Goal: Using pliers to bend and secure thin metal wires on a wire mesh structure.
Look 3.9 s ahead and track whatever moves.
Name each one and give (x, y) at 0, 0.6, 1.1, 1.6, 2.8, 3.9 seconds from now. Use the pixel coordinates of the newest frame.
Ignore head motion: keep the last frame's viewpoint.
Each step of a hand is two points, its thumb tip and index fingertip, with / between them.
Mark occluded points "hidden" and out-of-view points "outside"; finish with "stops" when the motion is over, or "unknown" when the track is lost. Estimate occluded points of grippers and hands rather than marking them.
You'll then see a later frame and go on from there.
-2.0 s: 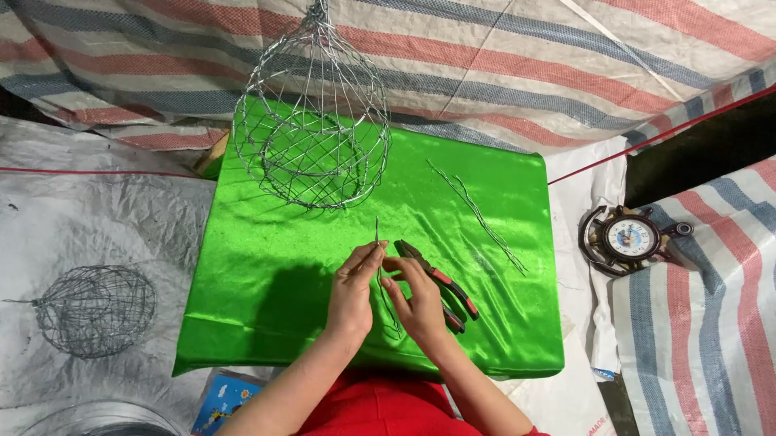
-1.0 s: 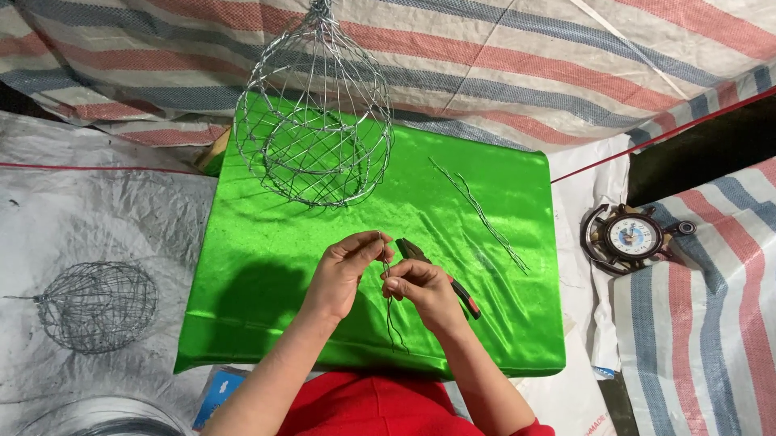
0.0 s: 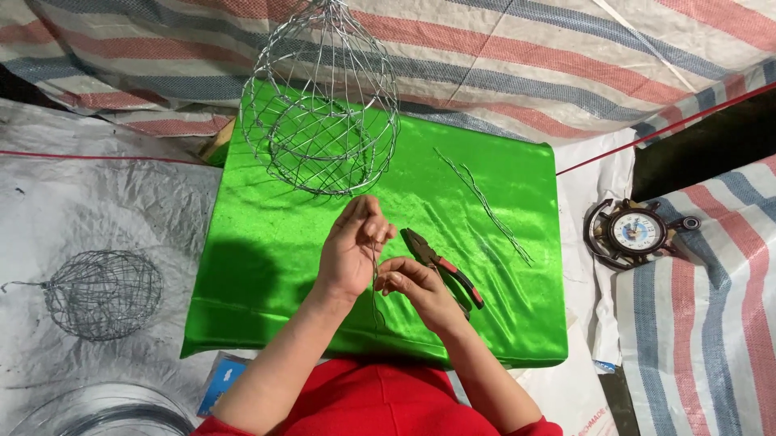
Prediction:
twisted pair of thin wires: (375, 269) (368, 269) (367, 268) (353, 260) (376, 270) (379, 266)
left hand: (361, 204)/(374, 210) (333, 198)/(341, 206) (343, 208)/(351, 212) (307, 197)/(314, 203) (351, 218)/(356, 221) (377, 227)/(389, 236)
right hand: (392, 274)/(381, 270) (382, 299)/(378, 297) (373, 307)/(381, 310) (377, 300)/(367, 283) (384, 308)/(396, 310) (381, 284)/(375, 274)

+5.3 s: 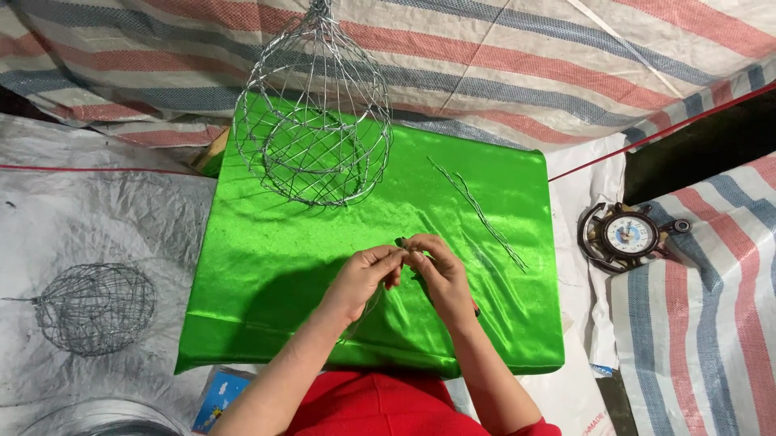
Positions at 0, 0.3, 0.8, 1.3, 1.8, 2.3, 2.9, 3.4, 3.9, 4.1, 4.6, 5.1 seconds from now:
red and black handled pliers: (429, 275) (429, 275) (429, 275) (429, 275) (432, 276) (448, 284) (422, 287) (426, 282) (423, 281) (428, 281) (435, 279) (445, 270)
twisted pair of thin wires: (376, 286) (386, 295) (394, 306) (389, 297) (348, 292) (335, 289) (335, 292) (334, 297) (337, 298) (340, 302) (352, 314) (354, 302)
left hand: (401, 253)/(408, 260) (404, 263)/(413, 265) (418, 279)/(429, 281) (420, 278)/(429, 272) (387, 263)/(395, 261) (375, 265)/(379, 252) (375, 267)/(379, 260) (366, 273)/(373, 251) (378, 274)/(379, 272) (383, 276)/(389, 274) (387, 274)/(399, 287) (384, 271)/(398, 272)
right hand: (414, 251)/(405, 245) (428, 246)/(420, 250) (443, 250)/(430, 260) (440, 253)/(427, 258) (431, 304)/(453, 272) (442, 313)/(432, 299) (423, 323)/(416, 294) (429, 316)/(429, 277) (428, 311)/(424, 276) (433, 307)/(427, 275) (436, 305)/(427, 268) (445, 300)/(445, 259)

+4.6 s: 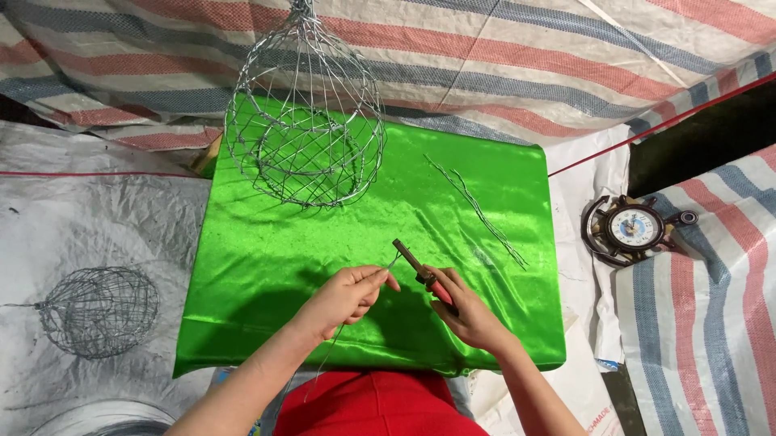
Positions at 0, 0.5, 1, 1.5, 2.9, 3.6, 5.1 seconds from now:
red and black handled pliers: (428, 279) (437, 269) (429, 261) (425, 267) stops
twisted pair of thin wires: (347, 315) (349, 302) (356, 311) (378, 312) (406, 271) (386, 278) (393, 291)
left hand: (382, 274)/(394, 287) (379, 270)/(393, 271) (386, 269)/(403, 271) (399, 264)/(416, 269) (399, 288)/(404, 278) (390, 243)/(389, 238) (387, 231)/(400, 245)
right hand: (433, 303)/(423, 266) (442, 298)/(441, 257) (428, 286)/(441, 252) (426, 243)/(422, 251) (412, 262)/(407, 257) (379, 279)/(378, 262) (387, 291)/(381, 298)

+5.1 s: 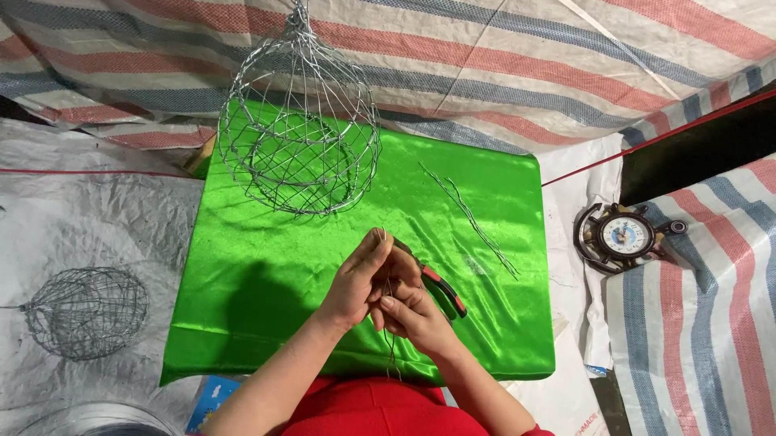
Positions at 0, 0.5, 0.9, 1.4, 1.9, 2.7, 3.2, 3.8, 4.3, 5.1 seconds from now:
twisted pair of thin wires: (389, 297) (395, 318) (384, 310) (369, 274) (366, 274) (354, 265) (368, 295) (363, 271) (364, 280) (393, 267)
left hand: (385, 237)/(398, 251) (383, 257)/(400, 259) (385, 251)/(396, 260) (343, 213)/(359, 218) (333, 210)/(345, 215) (321, 204)/(340, 211) (319, 215)/(330, 232) (323, 205)/(342, 209) (341, 218)/(362, 216) (394, 260)/(403, 257)
right hand: (383, 296)/(377, 304) (396, 320)/(391, 323) (382, 308)/(373, 311) (379, 305)/(365, 304) (393, 301)/(379, 297) (378, 313)/(362, 289) (385, 340)/(357, 315) (366, 302)/(370, 296) (363, 292)/(356, 282) (391, 284)/(380, 289)

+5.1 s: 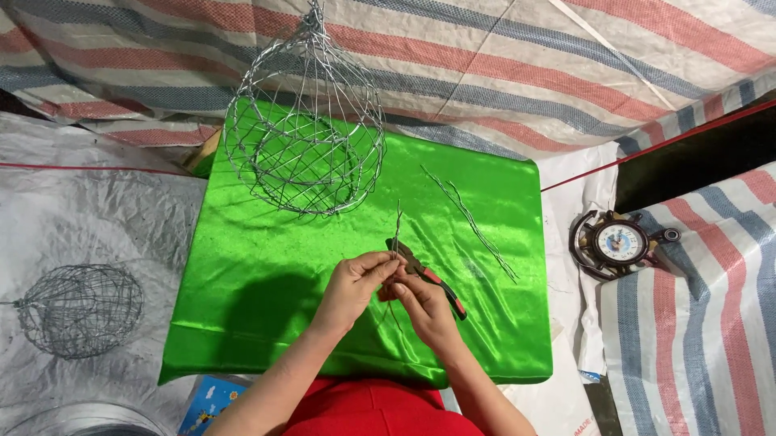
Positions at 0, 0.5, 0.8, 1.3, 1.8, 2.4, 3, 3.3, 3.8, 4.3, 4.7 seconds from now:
red and black handled pliers: (423, 275) (423, 275) (423, 275) (423, 275) (423, 275) (415, 275) (470, 269) (470, 270) (451, 288) (421, 306) (417, 297)
twisted pair of thin wires: (394, 269) (397, 284) (396, 286) (382, 289) (385, 290) (356, 277) (359, 286) (357, 288) (330, 294) (325, 290) (323, 294)
left hand: (395, 262)/(403, 259) (400, 285)/(409, 287) (401, 287)/(411, 288) (404, 285)/(411, 282) (405, 284)/(413, 285) (375, 270)/(384, 273) (378, 276)/(389, 280) (381, 277)/(396, 280) (378, 272)/(384, 262) (372, 261)/(379, 251) (373, 266)/(383, 255)
right hand: (391, 286)/(380, 291) (430, 252)/(443, 224) (431, 258)/(439, 236) (425, 263)/(432, 249) (421, 266)/(436, 237) (409, 296)/(422, 265) (465, 275)/(454, 254) (466, 272)/(451, 259) (447, 310)/(426, 280) (416, 320)/(403, 290) (411, 316)/(402, 283)

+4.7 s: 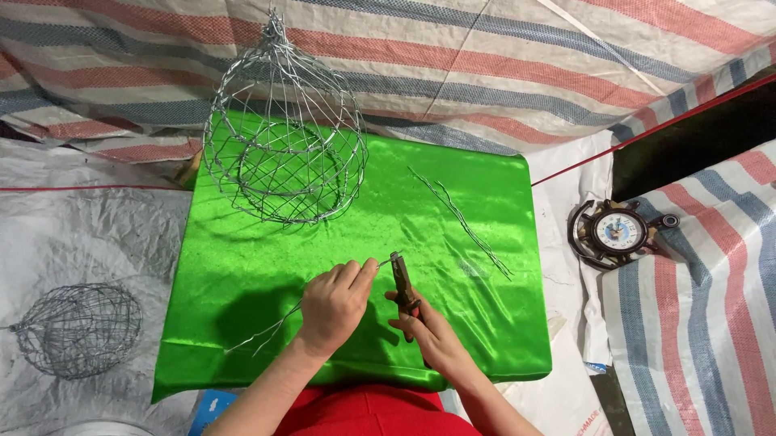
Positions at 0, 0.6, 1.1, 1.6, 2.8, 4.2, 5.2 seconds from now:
twisted pair of thin wires: (313, 300) (339, 318) (315, 300) (336, 314) (353, 312) (349, 312) (321, 297)
left hand: (363, 270)/(371, 259) (382, 296)/(391, 304) (365, 278)/(375, 264) (384, 292)/(388, 287) (390, 298)/(397, 289) (387, 296)/(393, 305) (370, 273)/(374, 267)

